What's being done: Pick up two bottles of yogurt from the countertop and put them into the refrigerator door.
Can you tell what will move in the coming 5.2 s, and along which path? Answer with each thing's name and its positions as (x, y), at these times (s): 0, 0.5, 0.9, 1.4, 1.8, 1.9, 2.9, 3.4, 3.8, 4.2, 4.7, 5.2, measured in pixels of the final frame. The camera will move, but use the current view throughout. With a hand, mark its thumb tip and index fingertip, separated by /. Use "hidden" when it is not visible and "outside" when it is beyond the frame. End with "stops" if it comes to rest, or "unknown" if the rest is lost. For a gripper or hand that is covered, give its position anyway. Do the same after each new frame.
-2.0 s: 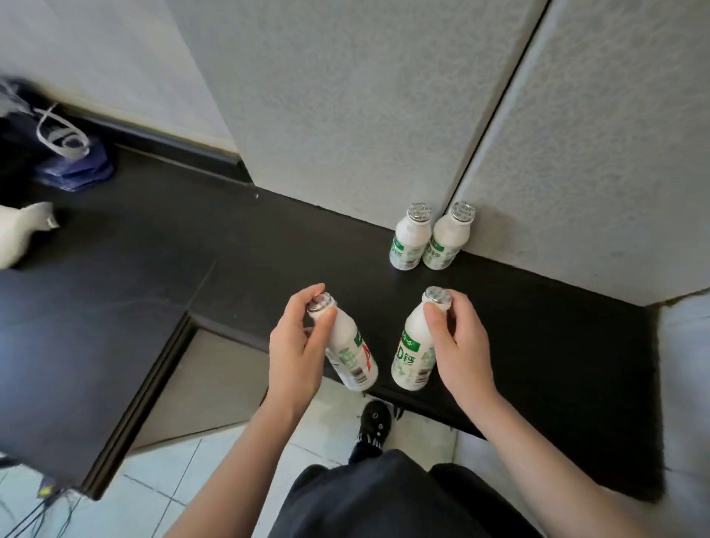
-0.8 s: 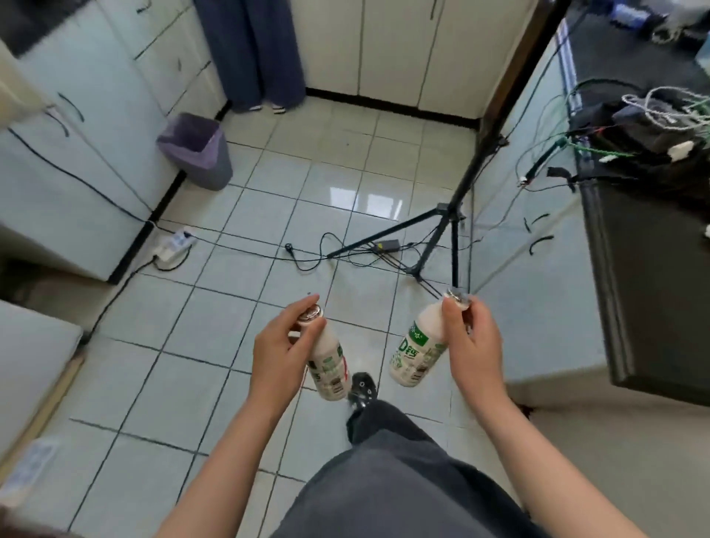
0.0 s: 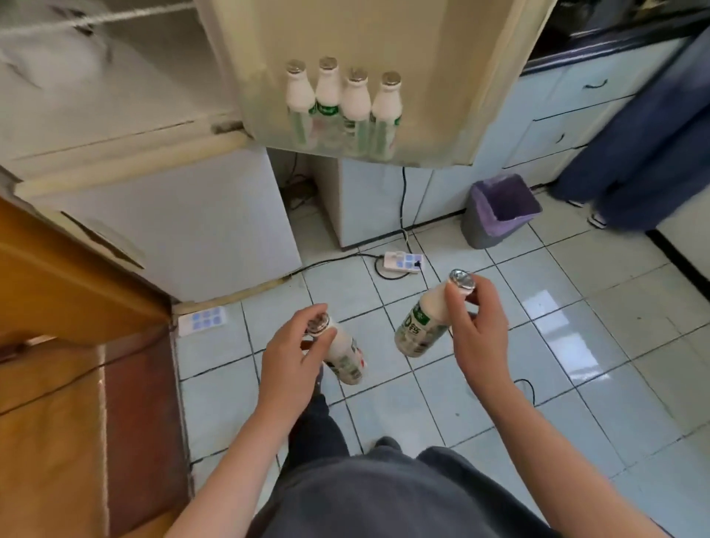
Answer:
white yogurt bottle with foil cap: (341, 352) (257, 117) outside (277, 24) (286, 67) (286, 65) (287, 49) hidden hidden hidden hidden hidden
white yogurt bottle with foil cap: (428, 317) (370, 133) outside (364, 29) (362, 70) (362, 75) (365, 77) (365, 77) hidden hidden hidden hidden
left hand: (330, 329)/(330, 307) (259, 98)/(261, 71) outside (278, 13)/outside (291, 68)/(298, 44) (291, 66)/(298, 40) (310, 113)/(316, 108) (312, 320)/(314, 319) (329, 446)/(323, 444) outside outside outside
right hand: (449, 285)/(447, 282) (393, 99)/(392, 93) outside outside (354, 53)/(368, 48) (354, 61)/(368, 56) (404, 183)/(398, 164) (377, 420)/(372, 413) outside outside outside outside

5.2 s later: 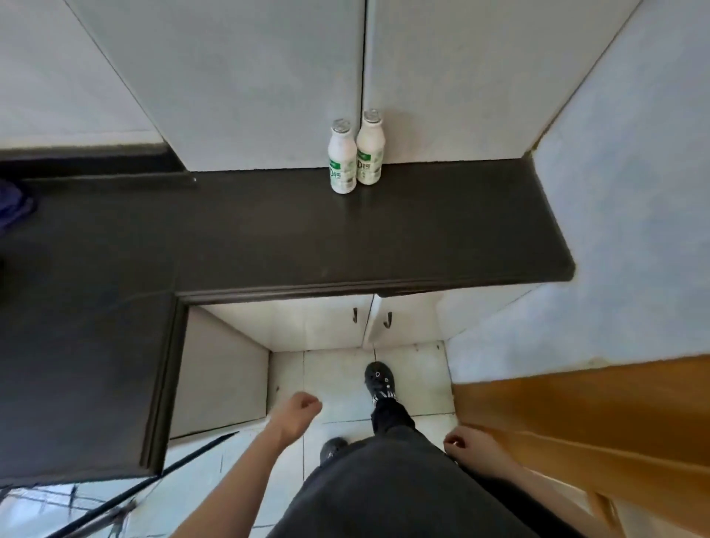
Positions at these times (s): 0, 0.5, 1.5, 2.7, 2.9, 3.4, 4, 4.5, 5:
white yogurt bottle with foil cap: (343, 158) (343, 158) (340, 191) outside outside outside hidden hidden hidden
white yogurt bottle with foil cap: (371, 149) (371, 149) (370, 169) (208, 504) outside outside hidden hidden hidden
left hand: (317, 407)/(311, 417) (333, 199)/(330, 190) (330, 164)/(321, 155) outside outside unknown
right hand: (443, 443)/(440, 443) (408, 181)/(404, 171) (372, 146)/(379, 141) (178, 510)/(177, 479) outside unknown

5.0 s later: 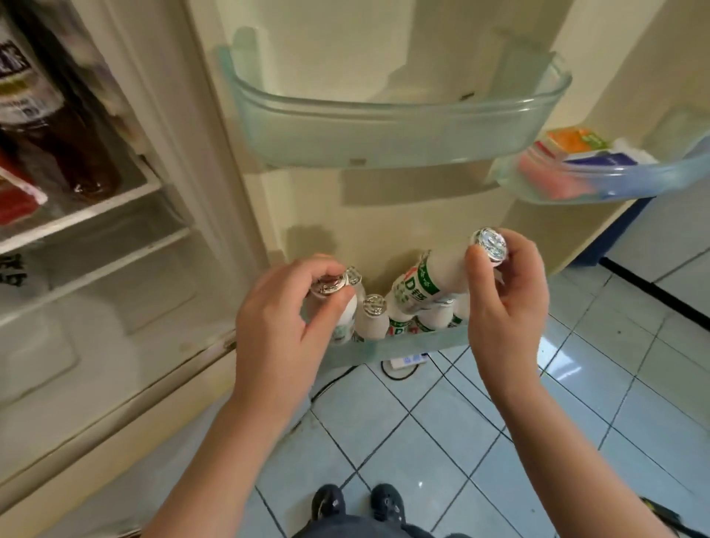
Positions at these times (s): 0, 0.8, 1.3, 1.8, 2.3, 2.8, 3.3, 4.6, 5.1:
white yogurt bottle with foil cap: (354, 285) (354, 285) (354, 285) (354, 285) (354, 285) (354, 285) (354, 285) (325, 284) (321, 290)
white yogurt bottle with foil cap: (338, 307) (338, 323) (332, 322) (332, 322) (325, 323) stops
white yogurt bottle with foil cap: (439, 274) (369, 266) (368, 280) (363, 277) stops
left hand: (348, 283)/(343, 266) (345, 315)/(344, 297) (286, 284)/(265, 262) (291, 271)/(257, 235) (291, 271)/(260, 237) (290, 272)/(259, 235) (289, 271)/(258, 237) (291, 272)/(263, 242) (290, 272)/(262, 241)
right hand: (479, 249)/(480, 239) (363, 251)/(369, 232) (361, 277)/(366, 260) (351, 287)/(334, 271) (314, 319)/(330, 298) (302, 315)/(331, 304) (307, 321)/(336, 314) (334, 277)/(315, 260) (338, 286)/(311, 272)

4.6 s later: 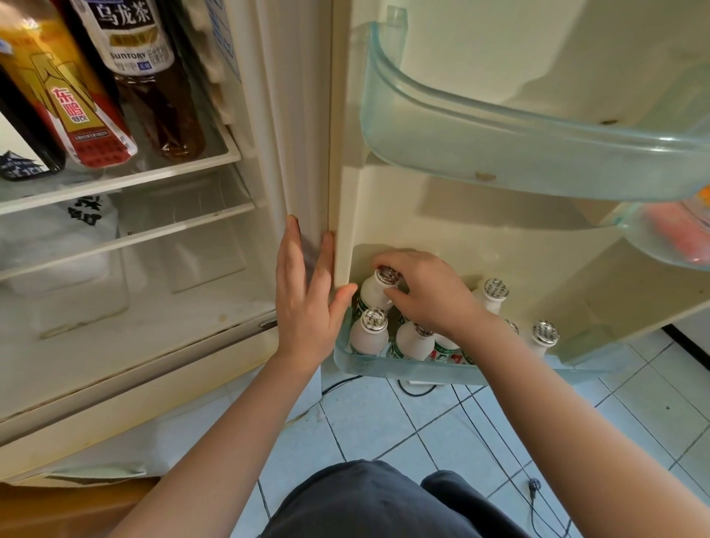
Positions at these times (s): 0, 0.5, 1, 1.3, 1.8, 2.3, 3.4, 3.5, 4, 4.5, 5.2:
white yogurt bottle with foil cap: (434, 296) (434, 296) (434, 296) (434, 296) (434, 296) (434, 296) (434, 296) (434, 296) (424, 296) (411, 297) (412, 296)
right hand: (390, 285)/(374, 263) (392, 295)/(366, 274) (375, 293)/(364, 273) (377, 291)/(367, 273) (424, 273)/(414, 260) (416, 327)/(428, 318) (417, 307)/(415, 290) (439, 277)/(436, 268) (415, 285)/(424, 263) (411, 292)/(404, 269) (439, 301)/(434, 273)

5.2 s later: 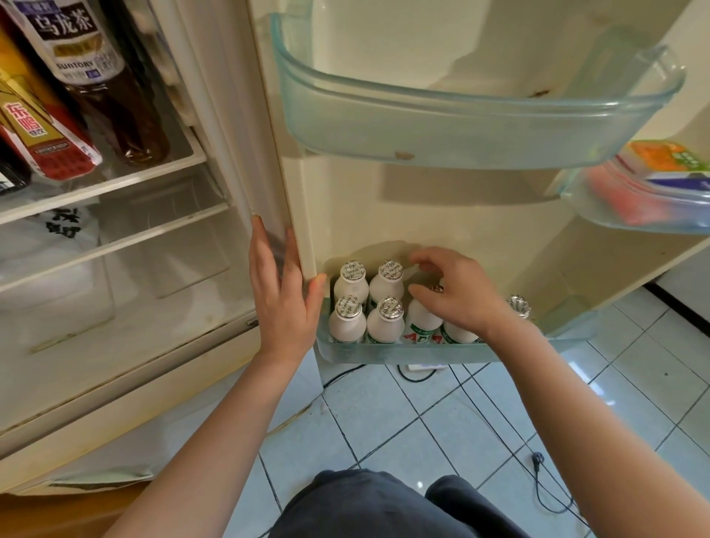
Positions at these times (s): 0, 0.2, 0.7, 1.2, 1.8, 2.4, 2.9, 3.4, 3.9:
white yogurt bottle with foil cap: (465, 272) (465, 272) (465, 272) (458, 277) (450, 283) (427, 284) stops
white yogurt bottle with foil cap: (424, 316) (428, 313) (429, 326) stops
left hand: (317, 264)/(294, 232) (316, 266)/(292, 230) (312, 269)/(286, 232) (316, 268)/(284, 227) (315, 269)/(276, 231) (316, 269)/(281, 229) (318, 270)/(281, 233) stops
right hand: (412, 284)/(405, 257) (428, 304)/(425, 281) (420, 316)/(420, 295) (436, 295)/(432, 283) (444, 267)/(445, 251) (422, 281)/(414, 260) (446, 277)/(450, 252) (469, 320)/(460, 301) (471, 326)/(455, 305)

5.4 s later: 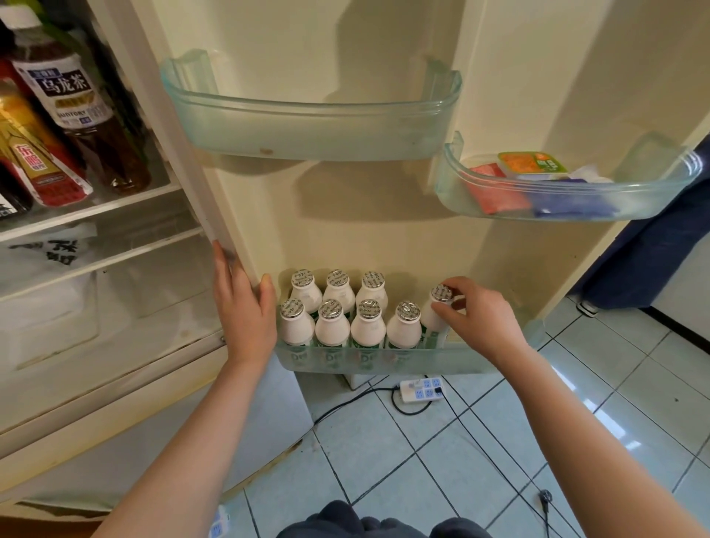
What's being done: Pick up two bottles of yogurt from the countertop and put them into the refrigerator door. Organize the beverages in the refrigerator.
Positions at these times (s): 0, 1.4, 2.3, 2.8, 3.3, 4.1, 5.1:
white yogurt bottle with foil cap: (436, 313) (410, 290) (402, 290) (402, 290) hidden hidden hidden
left hand: (265, 276)/(236, 247) (263, 276)/(233, 248) (264, 276)/(239, 246) (131, 336)/(139, 318) outside outside unknown
right hand: (434, 301)/(441, 284) (411, 278)/(417, 270) (417, 275)/(417, 277) (244, 297)/(233, 297) outside outside outside

